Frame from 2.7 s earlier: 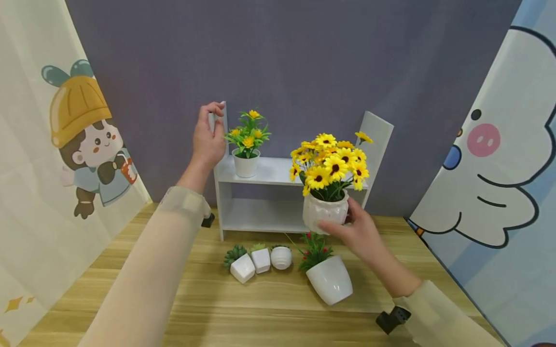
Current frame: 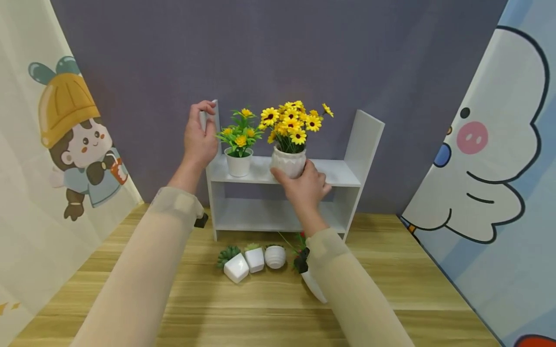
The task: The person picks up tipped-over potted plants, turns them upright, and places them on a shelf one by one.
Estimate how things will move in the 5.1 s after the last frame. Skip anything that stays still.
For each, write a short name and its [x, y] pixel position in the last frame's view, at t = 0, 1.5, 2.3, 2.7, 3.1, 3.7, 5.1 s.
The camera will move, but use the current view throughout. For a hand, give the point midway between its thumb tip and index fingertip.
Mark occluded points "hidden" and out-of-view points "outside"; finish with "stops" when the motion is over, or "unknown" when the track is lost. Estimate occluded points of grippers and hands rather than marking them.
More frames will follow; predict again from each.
red flowers in smooth white pot: [311, 272] [311, 272] [311, 272] [311, 272] [311, 272] [320, 268] [324, 264]
right hand: [290, 163] [295, 167] [327, 212] [344, 246] [348, 268] [336, 273] [337, 275]

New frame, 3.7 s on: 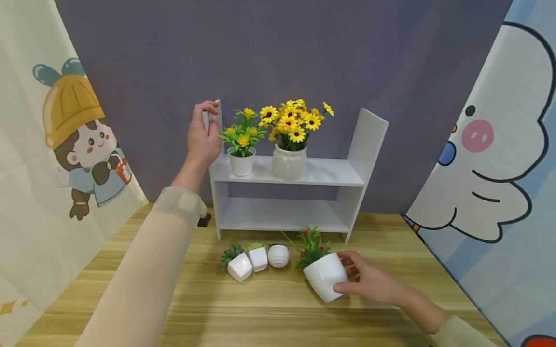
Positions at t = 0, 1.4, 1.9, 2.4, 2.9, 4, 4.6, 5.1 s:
red flowers in smooth white pot: [322, 267] [326, 263] [327, 257] [326, 254] [325, 252] [324, 254] [326, 248] [336, 230]
right hand: [339, 273] [340, 274] [340, 268] [337, 267] [334, 265] [330, 263] [332, 260] [342, 244]

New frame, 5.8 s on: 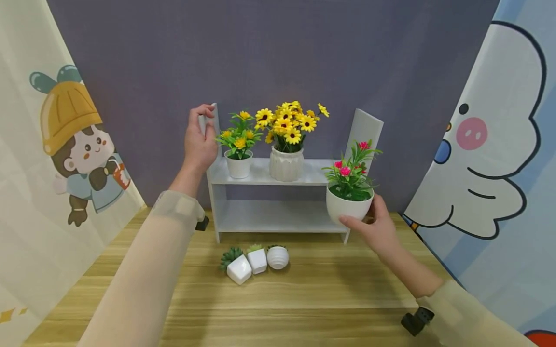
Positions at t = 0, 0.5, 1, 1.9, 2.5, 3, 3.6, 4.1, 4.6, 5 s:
red flowers in smooth white pot: [350, 190] [348, 168] [343, 157] [339, 151] stops
right hand: [357, 205] [354, 181] [349, 171] [342, 165] [340, 164] [340, 164] [344, 176] [339, 205] [317, 246] [297, 259]

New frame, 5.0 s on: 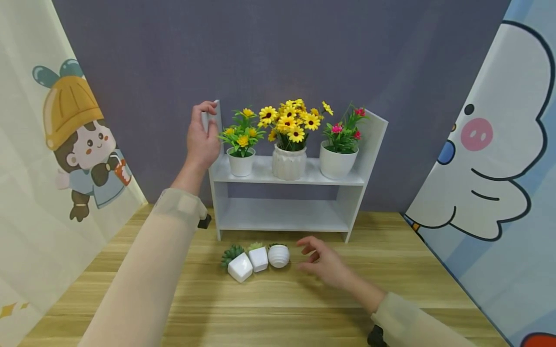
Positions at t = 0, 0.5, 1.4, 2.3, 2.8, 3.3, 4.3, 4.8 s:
right hand: [299, 258] [282, 257] [285, 255] [283, 254] [286, 257] [289, 259] [288, 264] [287, 265]

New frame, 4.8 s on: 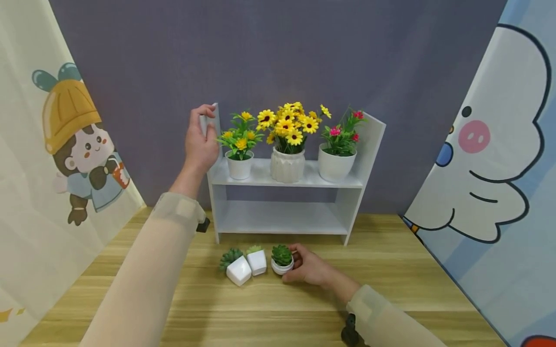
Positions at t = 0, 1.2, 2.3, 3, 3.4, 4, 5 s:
succulent in round ridged pot: [282, 260] [282, 259] [304, 236] [323, 224] [327, 221] [328, 217] [329, 216]
right hand: [286, 268] [286, 265] [308, 241] [328, 228] [332, 227] [333, 224] [336, 223]

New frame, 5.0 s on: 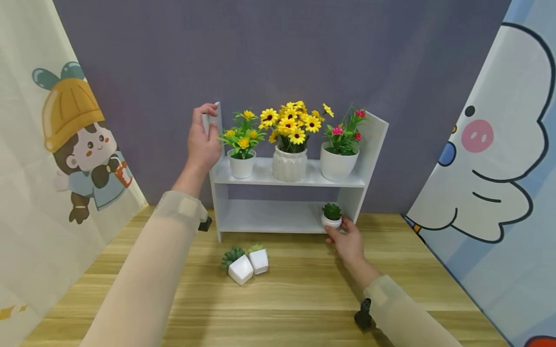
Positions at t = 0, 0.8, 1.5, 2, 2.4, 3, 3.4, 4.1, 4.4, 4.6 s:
right hand: [338, 223] [338, 237] [311, 255] [284, 261] [268, 261] [262, 260] [261, 261] [266, 258] stops

